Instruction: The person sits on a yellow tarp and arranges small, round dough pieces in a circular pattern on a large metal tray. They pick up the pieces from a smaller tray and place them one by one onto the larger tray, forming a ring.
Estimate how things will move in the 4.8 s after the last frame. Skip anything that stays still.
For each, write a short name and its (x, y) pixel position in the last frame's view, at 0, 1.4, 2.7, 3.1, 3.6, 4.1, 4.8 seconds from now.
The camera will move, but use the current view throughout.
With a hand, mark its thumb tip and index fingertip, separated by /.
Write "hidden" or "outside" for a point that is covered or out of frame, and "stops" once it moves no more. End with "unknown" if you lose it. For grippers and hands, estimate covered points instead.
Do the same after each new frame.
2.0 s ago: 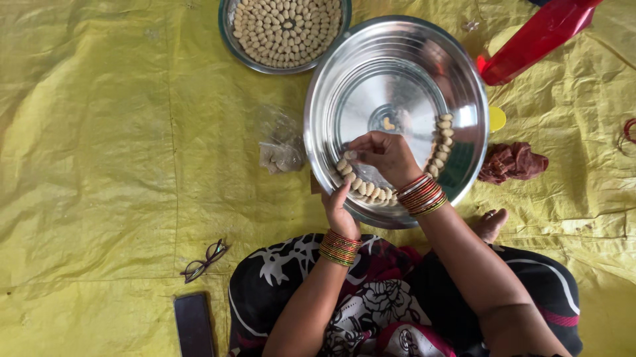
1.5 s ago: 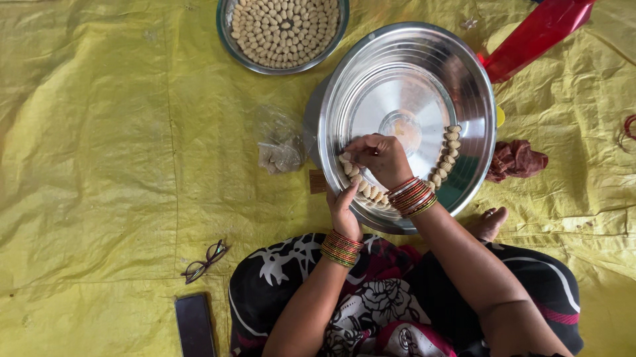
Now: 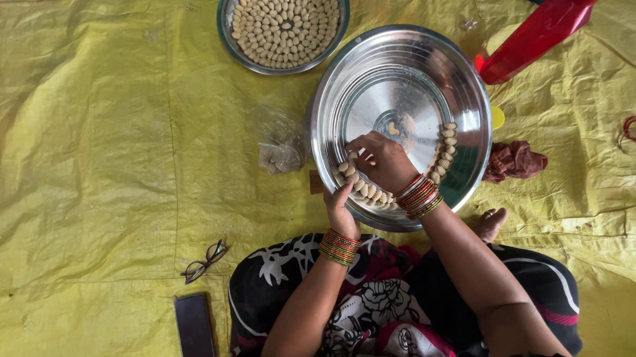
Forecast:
large steel tray: (399, 128) (400, 129) (258, 100) (267, 100) (330, 107) (406, 131) (408, 134)
small oval dough piece: (353, 156) (340, 160) (234, 164) (239, 162) (288, 160) (345, 163) (348, 163)
small oval dough piece: hidden hidden hidden (407, 122) (427, 101) (350, 150) (343, 148)
left hand: (348, 182)/(343, 166) (347, 180)/(340, 164) (242, 178)/(244, 166) (246, 175)/(250, 162) (302, 176)/(295, 167) (352, 185)/(347, 168) (355, 184)/(351, 169)
right hand: (354, 160)/(348, 148) (351, 163)/(338, 155) (413, 123)/(407, 106) (408, 126)/(411, 119) (427, 106)/(426, 92) (355, 151)/(349, 141) (351, 154)/(344, 146)

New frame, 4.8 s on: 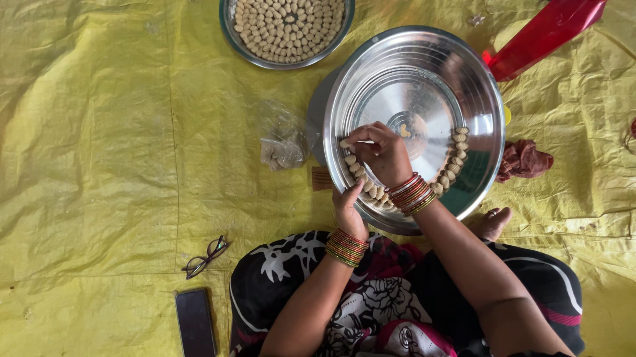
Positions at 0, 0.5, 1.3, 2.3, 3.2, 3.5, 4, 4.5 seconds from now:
large steel tray: (413, 130) (411, 130) (370, 108) (413, 130) (411, 127) (387, 112) (279, 93) (284, 94)
small oval dough piece: (351, 160) (349, 159) (317, 154) (349, 159) (347, 157) (327, 153) (247, 155) (248, 154)
small oval dough piece: (346, 144) (348, 151) (344, 146) (350, 141) (345, 148) (324, 144) (240, 148) (242, 147)
left hand: (358, 181)/(354, 165) (356, 180)/(352, 167) (328, 174)/(320, 160) (358, 182)/(351, 162) (354, 180)/(346, 163) (336, 174)/(329, 157) (262, 173)/(255, 161) (261, 172)/(258, 159)
right hand: (354, 150)/(348, 142) (357, 154)/(349, 144) (469, 90)/(463, 81) (353, 148)/(353, 137) (382, 125)/(378, 119) (498, 79)/(496, 69) (423, 115)/(422, 91) (417, 118)/(412, 110)

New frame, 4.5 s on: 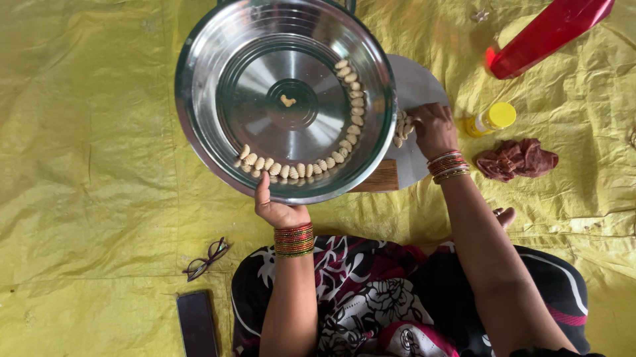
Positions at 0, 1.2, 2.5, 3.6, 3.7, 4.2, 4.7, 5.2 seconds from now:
large steel tray: (286, 99) (421, 139) (293, 99) (406, 128) (411, 132) (425, 137) (426, 138) (417, 130)
small oval dough piece: (250, 159) (357, 164) (260, 159) (346, 162) (351, 163) (361, 164) (362, 165) (353, 161)
small oval dough piece: (244, 152) (356, 155) (254, 152) (345, 154) (350, 154) (361, 157) (360, 157) (353, 153)
small oval dough piece: (409, 120) (356, 147) (248, 147) (343, 146) (349, 146) (359, 148) (360, 150) (352, 145)
small oval dough piece: hidden hidden hidden (390, 121) (390, 124) (364, 136) (359, 140) (351, 136)
left hand: (264, 176)/(260, 163) (363, 187)/(356, 168) (275, 175)/(269, 164) (358, 184)/(346, 166) (361, 184)/(352, 166) (369, 189)/(361, 171) (369, 188)/(363, 172) (363, 184)/(354, 165)
right hand: (417, 122)/(412, 114) (367, 150)/(353, 136) (421, 120)/(417, 111) (400, 122)/(396, 115) (395, 124)/(392, 117) (371, 138)/(366, 131) (368, 142)/(365, 136) (443, 106)/(434, 95)

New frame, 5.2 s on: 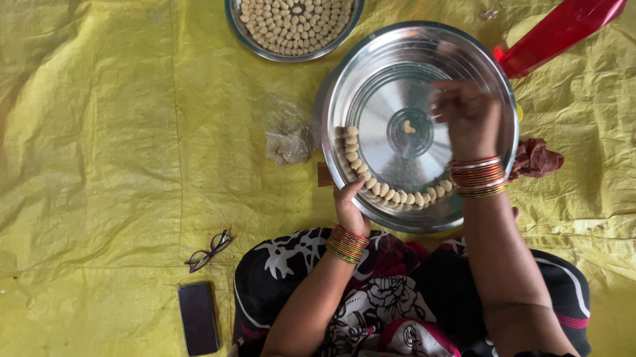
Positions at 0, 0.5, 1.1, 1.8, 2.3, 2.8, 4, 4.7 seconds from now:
large steel tray: (418, 126) (348, 86) (304, 86) (307, 87) (321, 91) (421, 127) (436, 140) (356, 103)
small oval dough piece: (352, 157) (291, 148) (263, 149) (265, 149) (276, 150) (351, 162) (366, 165) (302, 153)
small oval dough piece: (352, 148) (287, 140) (258, 142) (260, 142) (272, 143) (350, 154) (366, 158) (299, 144)
small oval dough piece: (351, 140) (282, 132) (252, 136) (255, 135) (266, 137) (348, 147) (365, 150) (295, 138)
small oval dough piece: (351, 131) (279, 123) (248, 126) (251, 126) (263, 127) (348, 138) (364, 141) (291, 130)
small oval dough piece: hidden hidden hidden hidden (455, 98) (403, 119) (364, 131) (287, 121)
left hand: (361, 180)/(353, 161) (303, 177)/(300, 157) (278, 172)/(276, 161) (281, 173)/(275, 158) (296, 174)/(287, 161) (360, 190)/(356, 171) (373, 195)/(371, 177) (320, 182)/(309, 161)
right hand: (446, 101)/(437, 89) (481, 96)/(487, 81) (416, 131)/(421, 122) (414, 130)/(423, 121) (460, 101)/(457, 93) (412, 120)/(405, 112) (376, 140)/(368, 119) (507, 86)/(503, 76)

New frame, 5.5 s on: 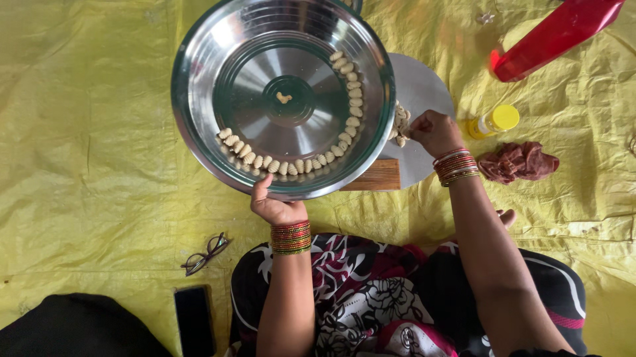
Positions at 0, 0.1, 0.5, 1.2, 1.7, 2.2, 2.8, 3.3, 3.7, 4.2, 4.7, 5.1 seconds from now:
large steel tray: (283, 96) (290, 96) (358, 106) (440, 148) (439, 151) (439, 145) (290, 90) (267, 90) (300, 93) (409, 127) (454, 157) (451, 155)
small oval dough piece: (249, 158) (254, 157) (311, 161) (372, 174) (373, 175) (369, 171) (259, 152) (240, 154) (263, 152) (348, 161) (383, 174) (381, 174)
small oval dough piece: (244, 151) (249, 150) (306, 154) (371, 167) (372, 167) (369, 164) (254, 144) (234, 148) (259, 145) (347, 153) (384, 166) (382, 166)
small oval dough piece: (238, 146) (243, 145) (301, 148) (370, 160) (371, 160) (368, 156) (248, 139) (227, 144) (253, 140) (344, 147) (384, 160) (382, 160)
small oval dough piece: (232, 140) (237, 139) (296, 141) (369, 151) (370, 153) (367, 148) (240, 132) (220, 137) (246, 133) (342, 139) (385, 151) (382, 151)
small oval dough piece: (225, 133) (231, 132) (292, 133) (368, 142) (369, 144) (367, 140) (234, 124) (212, 131) (240, 125) (341, 130) (386, 142) (383, 143)
small oval dough piece: (407, 132) (408, 132) (450, 98) (376, 134) (370, 134) (367, 131) (228, 116) (207, 124) (235, 117) (340, 121) (388, 134) (385, 134)
small oval dough piece: hidden hidden hidden hidden hidden hidden hidden (400, 138) (437, 112) (423, 112) (392, 123) (390, 126)
left hand: (267, 178)/(261, 163) (271, 176)/(267, 164) (328, 182)/(323, 181) (378, 203)/(377, 184) (380, 204)/(377, 186) (377, 200)/(377, 184) (283, 177)/(272, 161) (258, 175)/(252, 160) (284, 173)/(275, 160) (365, 187)/(353, 168) (388, 203)/(390, 190) (386, 202)/(386, 187)
right hand: (409, 132)/(414, 129) (411, 132)/(417, 128) (453, 99)/(452, 91) (384, 135)/(379, 128) (376, 137)/(375, 131) (418, 118)/(417, 106) (441, 120)/(439, 112) (400, 139)/(408, 133) (442, 112)/(442, 105) (430, 116)/(429, 109) (398, 128)/(400, 120) (399, 128)/(401, 120)

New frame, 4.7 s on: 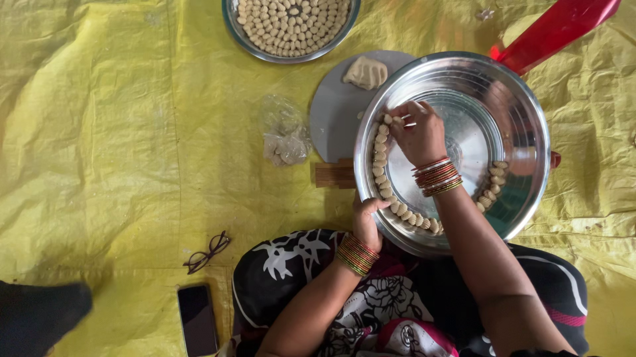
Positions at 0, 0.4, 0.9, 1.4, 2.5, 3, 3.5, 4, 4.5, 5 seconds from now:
large steel tray: (452, 154) (448, 152) (450, 155) (451, 154) (431, 142) (433, 143) (447, 152) stops
small oval dough piece: (379, 172) (377, 171) (378, 173) (379, 172) (363, 167) (365, 167) (375, 170) stops
small oval dough piece: (380, 164) (378, 164) (379, 165) (380, 164) (362, 159) (365, 160) (376, 162) stops
small oval dough piece: (380, 157) (378, 157) (379, 158) (380, 157) (361, 151) (363, 153) (375, 155) stops
small oval dough piece: (381, 148) (377, 148) (379, 149) (380, 149) (360, 143) (362, 144) (375, 146) stops
small oval dough piece: (382, 139) (378, 139) (380, 140) (380, 140) (359, 135) (361, 136) (375, 138) stops
small oval dough piece: (384, 130) (380, 130) (382, 131) (382, 131) (360, 126) (362, 127) (377, 129) stops
small oval dough piece: (388, 119) (385, 121) (398, 113) (392, 114) (370, 111) (372, 112) (384, 121) (382, 124) stops
small oval dough piece: (397, 121) (398, 121) (399, 137) hidden hidden (406, 120) (390, 109) hidden hidden hidden
left hand: (383, 202)/(386, 188) (381, 201)/(382, 185) (383, 203)/(384, 184) (384, 202)/(385, 182) (370, 194)/(368, 173) (375, 196)/(372, 179) (382, 199)/(382, 182) (380, 200)/(377, 180) stops
right hand: (394, 123)/(396, 115) (394, 123)/(397, 116) (401, 114)/(403, 107) (396, 123)/(398, 108) (428, 167)/(444, 157) (408, 123)/(410, 113) (397, 117)/(394, 106) (393, 129)/(385, 112) (385, 127)/(388, 118) (386, 129)/(382, 117)

